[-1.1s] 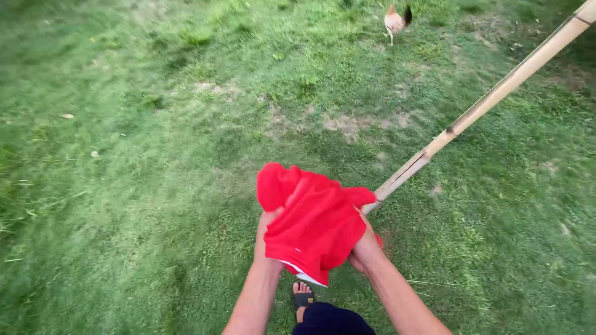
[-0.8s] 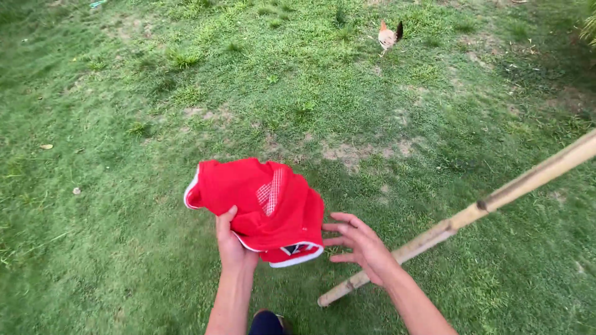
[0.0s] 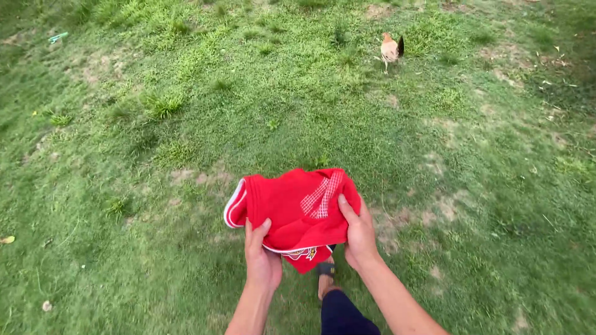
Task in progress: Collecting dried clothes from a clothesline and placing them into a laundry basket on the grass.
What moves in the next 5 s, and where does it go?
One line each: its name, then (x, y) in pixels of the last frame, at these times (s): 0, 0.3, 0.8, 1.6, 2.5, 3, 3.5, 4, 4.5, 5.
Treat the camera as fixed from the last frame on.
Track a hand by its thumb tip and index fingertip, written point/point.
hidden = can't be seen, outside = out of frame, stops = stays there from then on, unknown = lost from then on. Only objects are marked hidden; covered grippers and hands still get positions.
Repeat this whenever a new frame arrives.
red jersey with white trim: (293, 214) (302, 120) (301, 53) outside outside outside outside outside outside outside
left hand: (265, 223)/(261, 203) (257, 122)/(271, 119) (273, 53)/(294, 57) outside outside outside outside outside outside outside
right hand: (343, 197)/(338, 185) (334, 101)/(331, 96) (325, 28)/(320, 33) outside outside outside outside outside outside outside

